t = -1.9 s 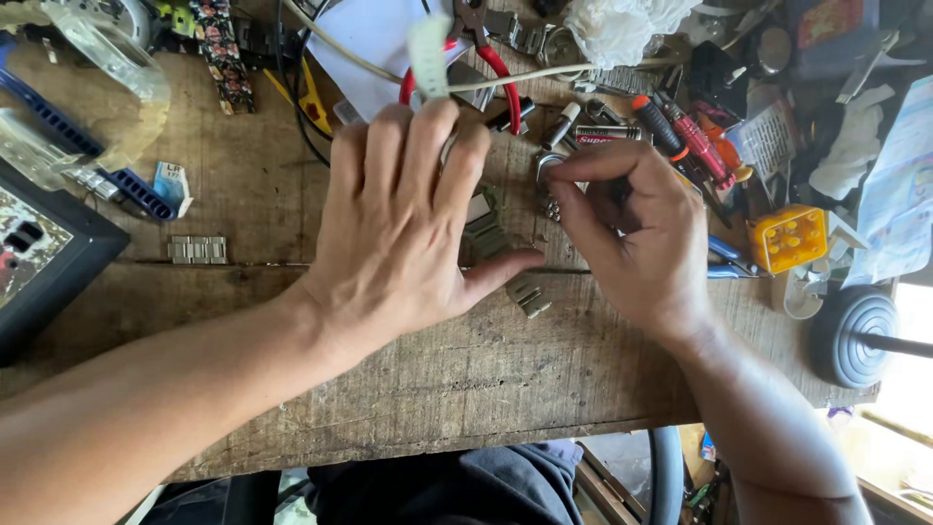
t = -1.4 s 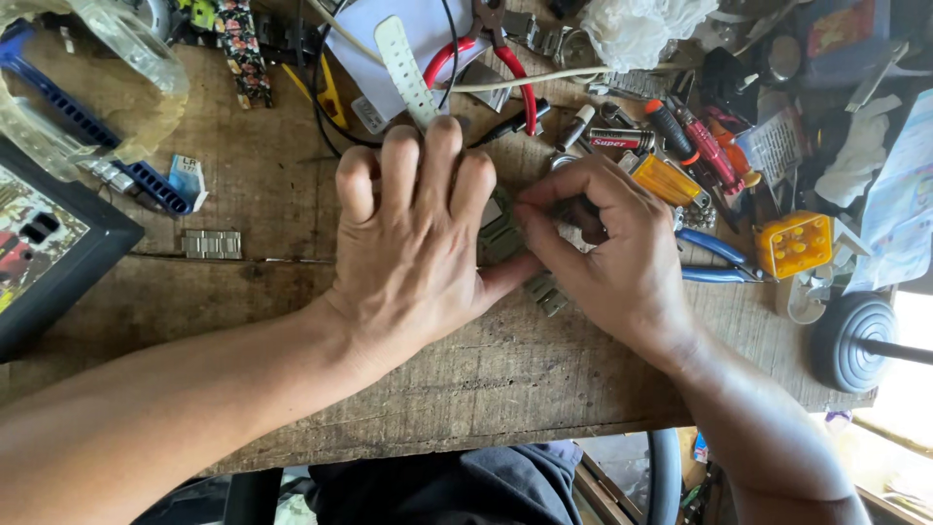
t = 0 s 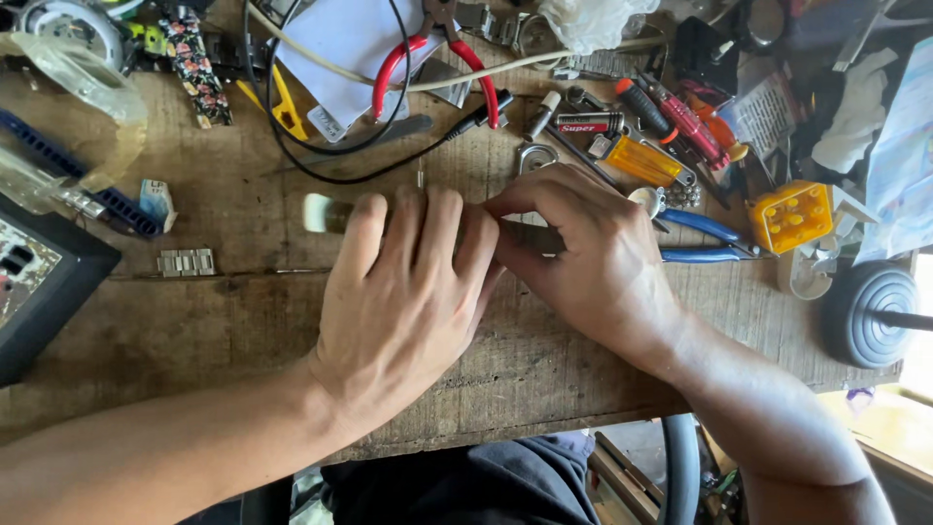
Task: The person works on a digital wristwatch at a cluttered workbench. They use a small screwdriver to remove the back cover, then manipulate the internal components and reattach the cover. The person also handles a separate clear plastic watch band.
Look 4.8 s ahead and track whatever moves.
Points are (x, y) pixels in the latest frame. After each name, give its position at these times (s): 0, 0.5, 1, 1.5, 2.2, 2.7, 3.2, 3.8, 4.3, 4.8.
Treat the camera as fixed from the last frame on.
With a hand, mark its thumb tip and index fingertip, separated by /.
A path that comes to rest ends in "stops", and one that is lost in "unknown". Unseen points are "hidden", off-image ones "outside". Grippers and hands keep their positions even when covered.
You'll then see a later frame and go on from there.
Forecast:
small black screwdriver: hidden hidden hidden hidden hidden hidden (613, 162) (564, 196) stops
left hand: (491, 256)/(463, 214) (508, 242)/(482, 239) (508, 237)/(471, 252) (509, 258)/(463, 222) (491, 260)/(483, 220) (512, 251)/(481, 222) (524, 254)/(468, 216) (520, 254)/(472, 216) (519, 255)/(471, 218) (518, 244)/(476, 215)
right hand: (492, 225)/(496, 206) (501, 222)/(504, 209) (506, 223)/(507, 212) (497, 223)/(501, 210) (488, 223)/(505, 222) (508, 219)/(508, 208) (603, 165)/(574, 132) (538, 196)/(529, 177) (533, 205)/(523, 182) (534, 206)/(523, 174)

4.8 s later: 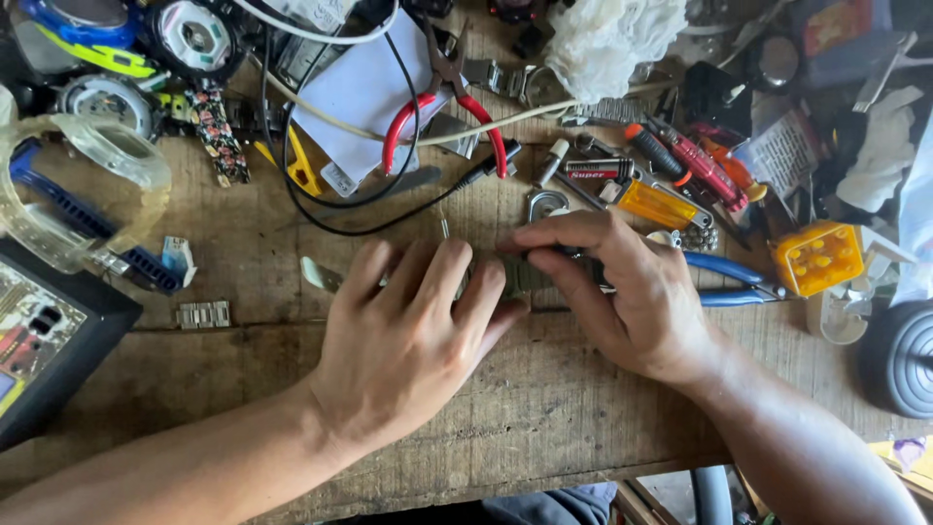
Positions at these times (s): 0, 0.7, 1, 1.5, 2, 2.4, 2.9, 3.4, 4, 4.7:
left hand: (528, 296)/(484, 269) (526, 304)/(488, 263) (526, 304)/(484, 269) (529, 304)/(480, 274) (528, 303)/(486, 275) (528, 294)/(496, 275) (531, 293)/(494, 276) (529, 294)/(490, 277) (528, 298)/(496, 276) (529, 300)/(503, 278)

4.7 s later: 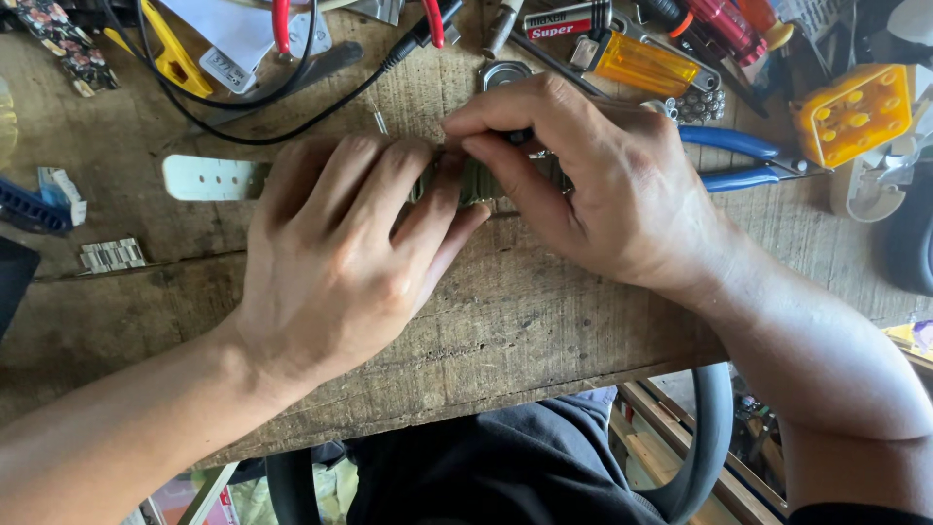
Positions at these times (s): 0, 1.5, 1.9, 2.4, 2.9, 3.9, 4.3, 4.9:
small black screwdriver: (513, 136) hidden hidden hidden hidden (503, 151) (507, 154) hidden
left hand: (487, 195)/(448, 168) (484, 209)/(431, 165) (473, 212)/(425, 122) (469, 215)/(424, 130) (460, 176)/(432, 130) (491, 204)/(458, 127) (494, 204)/(469, 135) (436, 151)/(509, 119)
right hand: (476, 145)/(459, 117) (546, 82)/(501, 72) (461, 158)/(462, 137) (451, 149)/(474, 158) (421, 170)/(514, 167) (418, 206)/(476, 137) (426, 164)/(478, 150) (451, 184)/(494, 174)

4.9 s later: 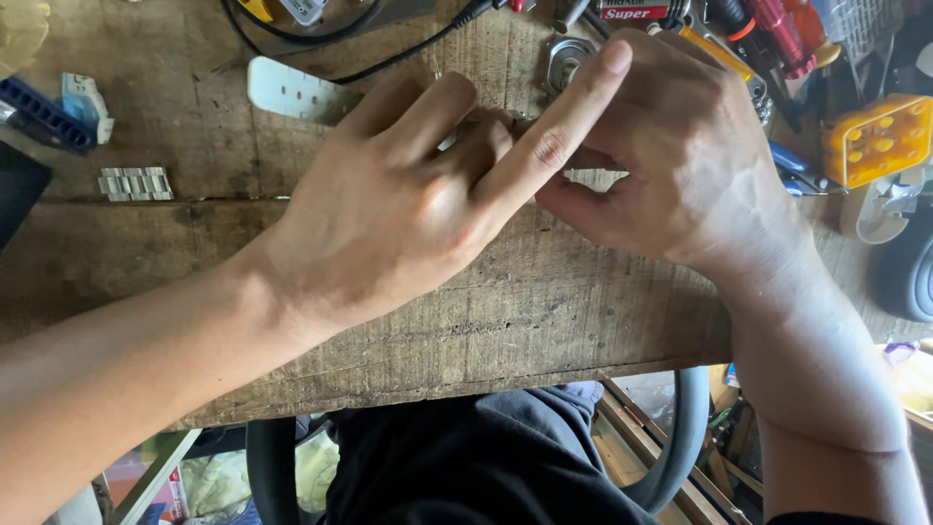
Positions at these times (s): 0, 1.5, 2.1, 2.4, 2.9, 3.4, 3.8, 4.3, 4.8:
left hand: (503, 114)/(607, 82) (489, 178)/(550, 20) (485, 169)/(475, 118) (487, 173)/(471, 122) (481, 169)/(473, 98) (477, 140)/(474, 120) (497, 143)/(474, 119) (489, 139)/(478, 126) (489, 158)/(480, 138)
right hand: (510, 151)/(555, 146) (547, 117)/(512, 119) (546, 117)/(520, 120) (539, 113)/(519, 113) (534, 111)/(514, 114) (537, 118)/(518, 105) (540, 119)/(523, 105) (540, 117)/(521, 110) (558, 100)/(544, 79)

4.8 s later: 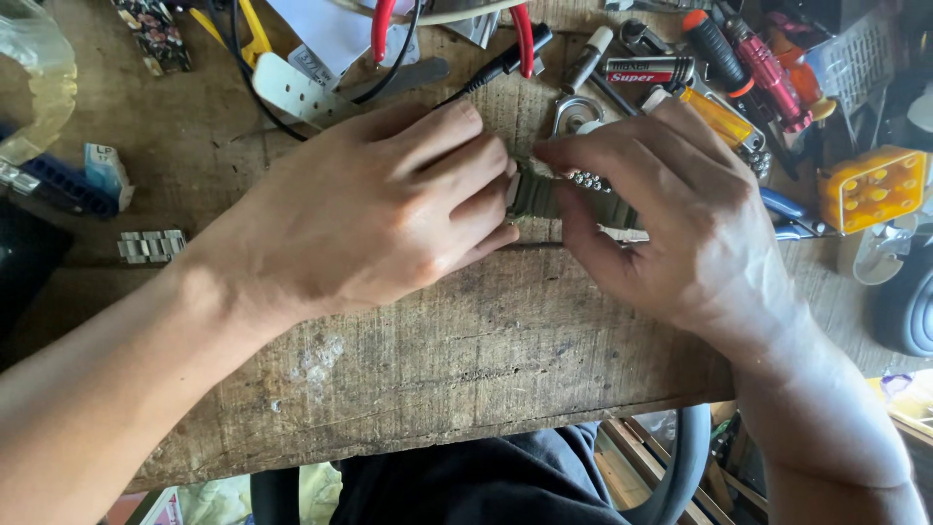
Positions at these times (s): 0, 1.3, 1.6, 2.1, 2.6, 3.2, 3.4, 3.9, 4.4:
pale green digital wristwatch: (516, 190) (502, 140) (576, 191) (583, 273) (506, 181) (502, 164) (503, 169) (499, 164) (497, 161)
left hand: (496, 218)/(487, 198) (525, 187)/(504, 83) (589, 280)/(549, 122) (568, 280)/(569, 234) (507, 200)/(530, 175) (492, 230)/(508, 151) (493, 236)/(509, 147) (487, 224)/(492, 115) (480, 219)/(467, 104)
right hand: (564, 169)/(551, 152) (579, 236)/outside (658, 142)/(626, 108) (658, 234)/(593, 192) (668, 127)/(655, 102) (606, 154)/(593, 99) (598, 152)/(591, 104) (599, 149)/(605, 108) (608, 140)/(602, 104)

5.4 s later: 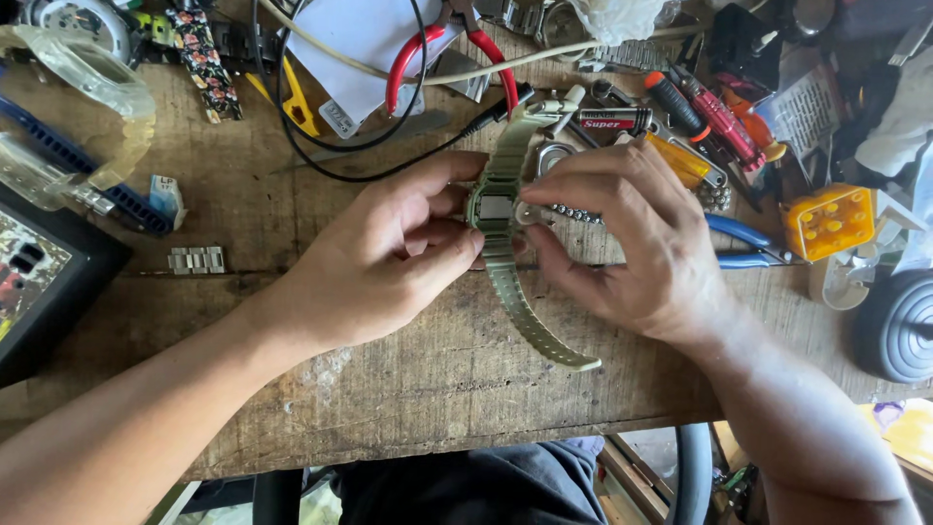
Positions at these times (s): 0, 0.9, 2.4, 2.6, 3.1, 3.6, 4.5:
small metal watch back cover: (528, 213) (499, 212) hidden hidden hidden hidden (500, 206)
left hand: (485, 248)/(522, 198) (486, 249)/(527, 192) (497, 228)/(530, 186) (492, 227)/(531, 189) (497, 221)/(528, 203) stops
right hand: (529, 221)/(537, 188) (500, 217)/(498, 197) (515, 246)/(512, 229) (520, 249)/(512, 231) (534, 240)/(512, 228) (542, 240)/(515, 226) (608, 169)/(598, 100)

